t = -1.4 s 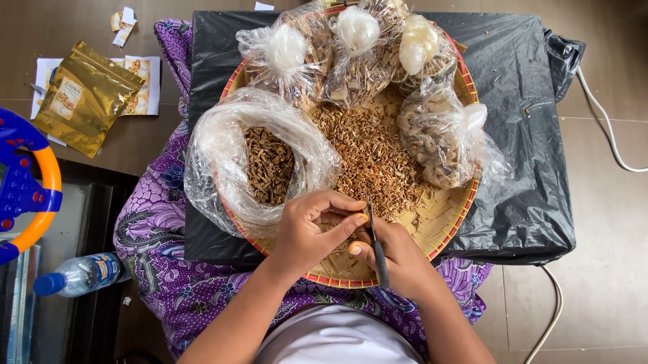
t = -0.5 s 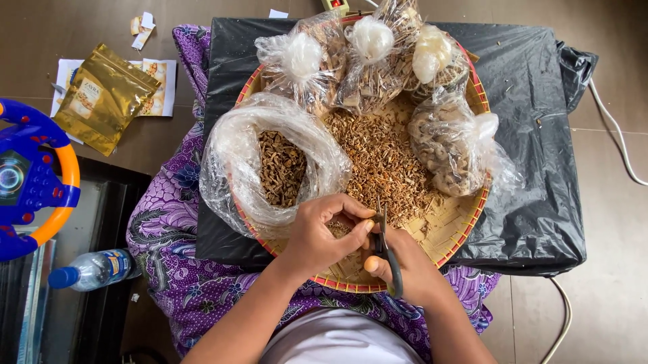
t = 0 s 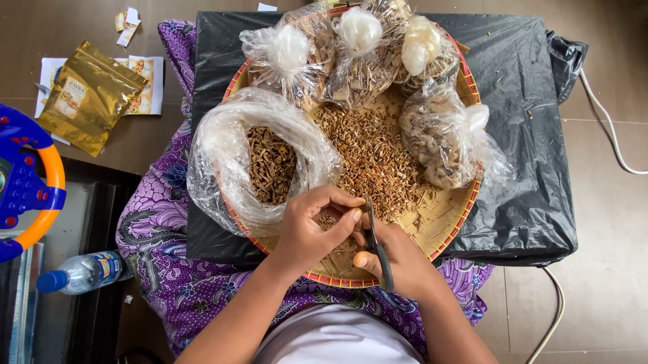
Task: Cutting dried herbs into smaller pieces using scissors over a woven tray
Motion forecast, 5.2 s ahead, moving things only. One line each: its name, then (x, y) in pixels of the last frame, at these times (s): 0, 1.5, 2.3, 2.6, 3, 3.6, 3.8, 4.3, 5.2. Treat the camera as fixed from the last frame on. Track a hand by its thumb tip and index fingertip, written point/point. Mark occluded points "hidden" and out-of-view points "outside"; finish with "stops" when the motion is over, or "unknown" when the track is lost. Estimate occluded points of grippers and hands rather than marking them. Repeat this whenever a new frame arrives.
left hand: (359, 218)/(360, 207) (355, 214)/(355, 204) (354, 215)/(356, 202) (355, 214)/(358, 202) (355, 213)/(357, 203) (316, 189)/(312, 181) (264, 177)/(276, 167) (253, 157)/(257, 150) (315, 189)/(314, 178)
right hand: (355, 261)/(364, 252) (351, 248)/(368, 253) (357, 262)/(363, 251) (351, 247)/(372, 254) (354, 258)/(364, 253) (357, 258)/(363, 246) (357, 255)/(361, 240) (356, 255)/(360, 242) (348, 259)/(355, 245)

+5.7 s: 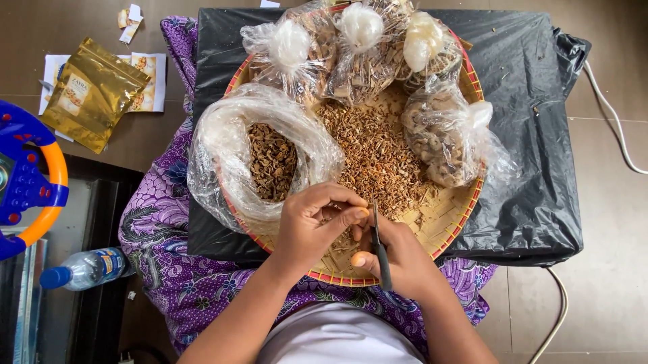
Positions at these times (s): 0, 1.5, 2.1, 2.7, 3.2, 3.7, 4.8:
left hand: (364, 217)/(363, 206) (361, 209)/(360, 205) (357, 206)/(358, 203) stops
right hand: (350, 260)/(356, 242) (351, 254)/(363, 249) (350, 257)/(363, 250) (348, 255)/(362, 251) (352, 247)/(363, 252) (350, 248)/(362, 254) (347, 255)/(366, 250)

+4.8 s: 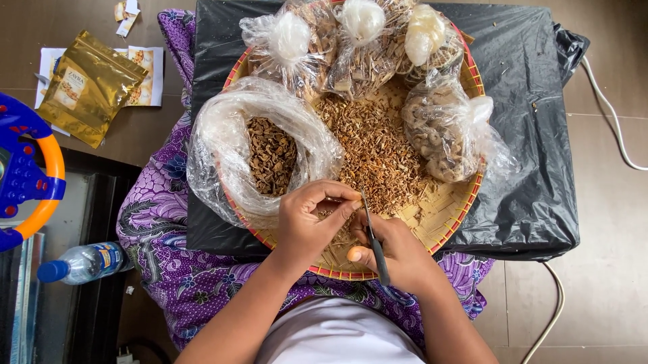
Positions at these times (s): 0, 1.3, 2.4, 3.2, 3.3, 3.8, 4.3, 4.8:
small dried herb piece: hidden hidden hidden hidden hidden (287, 155) (346, 188) (366, 202)
left hand: (356, 202)/(355, 198) (346, 199)/(351, 197) (271, 161)/(274, 145) (275, 160)/(283, 156) (281, 168)/(285, 159) (279, 157)/(278, 158) (339, 189)/(340, 184) (363, 207)/(363, 199)
right hand: (346, 252)/(365, 247) (347, 246)/(357, 241) (345, 245)/(350, 235) (346, 247)/(351, 234) (346, 247)/(351, 235) (345, 247)/(352, 236) (344, 250)/(352, 234) (349, 245)/(361, 239)

